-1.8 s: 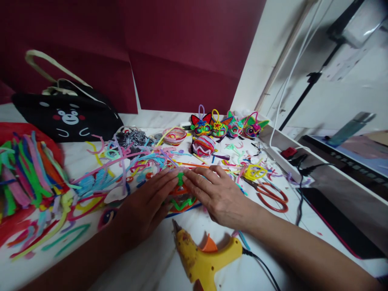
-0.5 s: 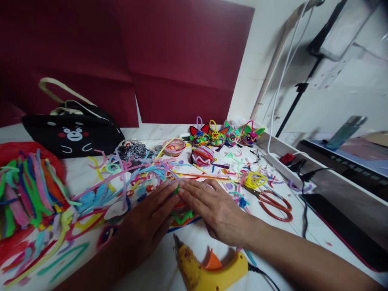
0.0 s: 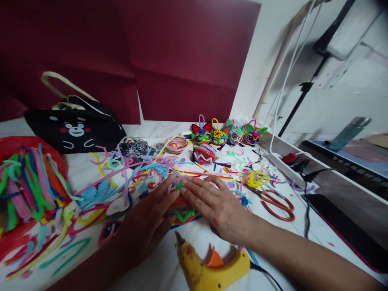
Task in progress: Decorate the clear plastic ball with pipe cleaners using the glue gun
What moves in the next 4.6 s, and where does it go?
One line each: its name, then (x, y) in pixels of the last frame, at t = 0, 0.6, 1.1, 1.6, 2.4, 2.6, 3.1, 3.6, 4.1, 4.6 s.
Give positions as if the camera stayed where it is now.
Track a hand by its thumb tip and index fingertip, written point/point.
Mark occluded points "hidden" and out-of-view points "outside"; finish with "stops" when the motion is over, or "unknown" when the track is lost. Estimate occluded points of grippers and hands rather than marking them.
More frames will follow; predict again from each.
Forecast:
left hand: (169, 213)/(179, 193) (163, 204)/(165, 179) (162, 205)/(166, 179) (169, 214)/(172, 185) (172, 219)/(179, 189) (173, 222)/(179, 191) (173, 222)/(179, 191) (171, 217)/(177, 189) (176, 212)/(183, 184) (181, 215)/(184, 184)

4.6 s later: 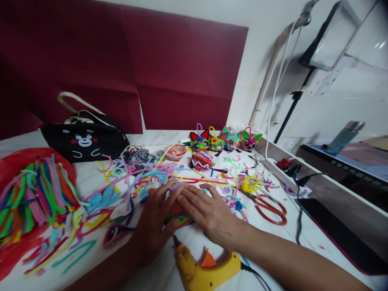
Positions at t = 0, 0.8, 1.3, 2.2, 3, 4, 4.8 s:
left hand: (177, 218)/(180, 190) (177, 218)/(179, 190) (175, 218)/(174, 188) (175, 221)/(177, 191) (175, 222)/(176, 191) (173, 221)/(177, 196) (173, 221)/(178, 197)

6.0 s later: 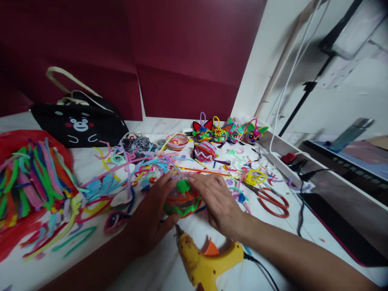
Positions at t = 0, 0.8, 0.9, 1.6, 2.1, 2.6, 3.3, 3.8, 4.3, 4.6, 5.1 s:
long purple pipe cleaner: hidden hidden hidden (218, 196) (218, 196) (218, 196) (218, 196) (218, 196) (218, 196) (217, 193) (203, 169)
left hand: (175, 211)/(176, 181) (150, 188)/(149, 172) (143, 178)/(141, 179) (131, 169)/(136, 173) (108, 146)/(109, 145) unknown
right hand: (206, 199)/(188, 181) (208, 192)/(196, 178) (208, 186)/(201, 177) (232, 179)/(228, 180) (235, 182)/(230, 182) (237, 179)/(235, 184) (239, 178)/(236, 180) (239, 174)/(240, 180) (238, 178)/(234, 178) (222, 196)/(221, 192) (225, 191)/(224, 191)

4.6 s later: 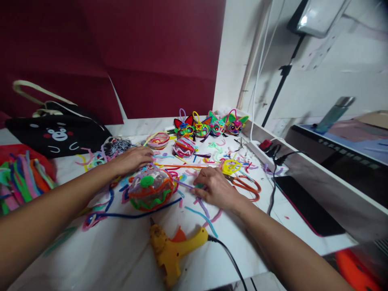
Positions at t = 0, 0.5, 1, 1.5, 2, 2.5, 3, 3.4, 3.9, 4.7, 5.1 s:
long purple pipe cleaner: (189, 187) (177, 166) (179, 142) (166, 165) (167, 159) (180, 145) (183, 160) (179, 182) (159, 211) (164, 235) (157, 227)
left hand: (151, 162)/(153, 164) (152, 147)/(155, 148) (145, 135)/(154, 135) (126, 193)/(146, 175) (142, 204)/(149, 197) (186, 187)/(179, 168) (191, 205)/(187, 179) (188, 225)/(194, 204) (148, 253)/(159, 206) (145, 268)/(166, 262) (138, 248)/(157, 221)
right hand: (193, 189)/(194, 185) (197, 184)/(197, 184) (209, 171)/(204, 171) (204, 171)/(202, 169) (202, 171)/(202, 174) (205, 170)/(204, 172) (208, 167)/(208, 168) (202, 178)/(203, 179) (198, 197)/(198, 200) (191, 214)/(193, 217) (186, 218)/(188, 218)

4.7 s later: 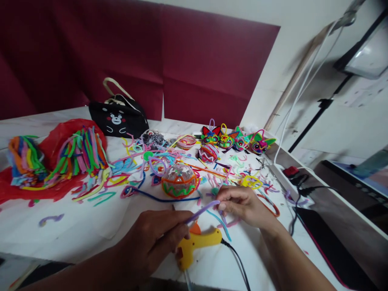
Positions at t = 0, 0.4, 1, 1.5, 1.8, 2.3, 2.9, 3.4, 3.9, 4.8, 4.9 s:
long purple pipe cleaner: (197, 214) (190, 206) (203, 191) (212, 191) (212, 193) (206, 194) (162, 189) (156, 187) (156, 196) (238, 200) (231, 195)
left hand: (186, 230)/(198, 233) (176, 217)/(193, 201) (199, 200)/(200, 204) (213, 192)/(209, 190) (212, 192)/(210, 190) (211, 207)/(206, 190) (165, 192)/(156, 176) (156, 184)/(147, 174) (154, 197)/(149, 184) (144, 170)/(141, 160) (147, 168)/(144, 158)
right hand: (218, 206)/(218, 210) (213, 208)/(214, 210) (216, 202)/(215, 200) (219, 206)/(216, 201) (217, 207)/(215, 199) (211, 208)/(212, 201) (209, 201)/(207, 195) (202, 207)/(200, 200) (193, 220)/(191, 207) (235, 190)/(233, 189) (232, 198)/(228, 195)

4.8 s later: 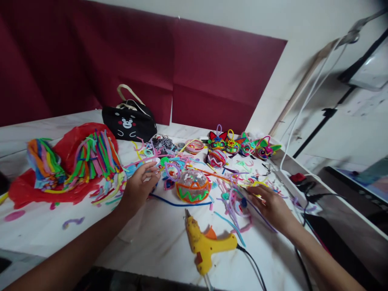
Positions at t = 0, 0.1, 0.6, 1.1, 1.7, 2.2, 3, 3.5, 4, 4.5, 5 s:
yellow glue gun: (203, 245) (203, 245) (203, 245) (203, 245) (202, 246) (225, 233) (228, 193) (225, 186) stops
long purple pipe cleaner: (252, 205) (246, 201) (249, 200) (249, 200) (249, 200) (249, 200) hidden hidden hidden hidden hidden
green pom-pom with lilac loops: (164, 162) (164, 162) (169, 160) (178, 162) (189, 172) (191, 172) stops
left hand: (163, 174)/(157, 164) (165, 173)/(160, 163) (174, 172)/(172, 170) (178, 170)/(178, 160) (182, 174)/(183, 162) (185, 177)/(188, 166) (186, 178)/(188, 168) (184, 179)/(192, 170) stops
right hand: (248, 196)/(245, 194) (247, 204)/(241, 200) (238, 231)/(232, 223) (232, 251)/(221, 235) (216, 252)/(205, 235) (233, 249)/(221, 222) (229, 203)/(221, 207) (227, 196)/(227, 208) (227, 196)/(225, 206) (227, 196)/(228, 207) (227, 195)/(224, 205)

